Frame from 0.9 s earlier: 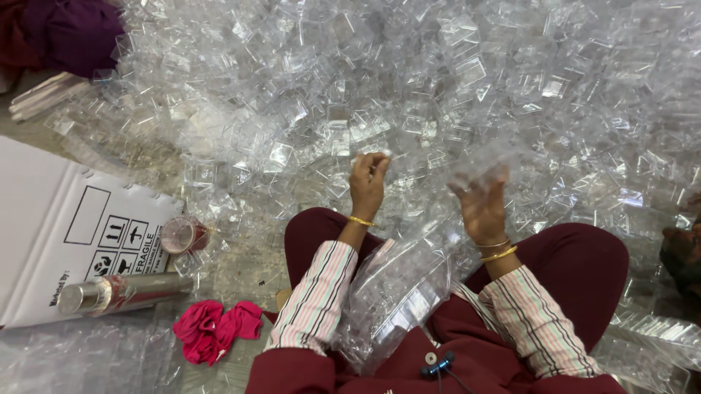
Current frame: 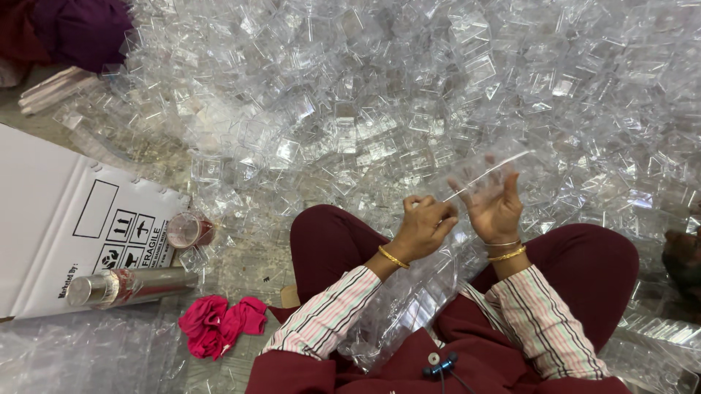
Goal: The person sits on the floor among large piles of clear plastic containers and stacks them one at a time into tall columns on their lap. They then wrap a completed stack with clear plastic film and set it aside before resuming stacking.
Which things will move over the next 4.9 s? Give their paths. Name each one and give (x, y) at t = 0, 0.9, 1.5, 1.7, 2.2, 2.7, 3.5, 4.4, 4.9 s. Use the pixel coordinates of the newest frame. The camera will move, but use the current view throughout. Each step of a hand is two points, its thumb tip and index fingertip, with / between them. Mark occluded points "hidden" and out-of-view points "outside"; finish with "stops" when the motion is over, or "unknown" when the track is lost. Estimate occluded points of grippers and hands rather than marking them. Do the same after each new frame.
stack of clear plastic containers: (487, 178) (482, 184) (470, 180) (451, 178) (443, 188) (439, 196) (443, 190) (443, 186) (432, 192)
small clear plastic container: hidden hidden (381, 156) (381, 166) (394, 171) hidden hidden hidden hidden
left hand: (455, 221)/(453, 217) (410, 177)/(407, 167) (393, 169)/(386, 166) (391, 169)/(377, 164) (394, 183)/(395, 149) (56, 141)/(10, 109) (356, 159)/(350, 128) (345, 144)/(351, 130) (360, 134)/(362, 114)
right hand: (512, 171)/(485, 154) (508, 177)/(501, 152) (484, 179)/(483, 151) (454, 190)/(458, 156) (451, 203)/(454, 164) (447, 205)/(449, 166) (447, 203)/(452, 164) (448, 199)/(454, 161) (442, 206)/(443, 168)

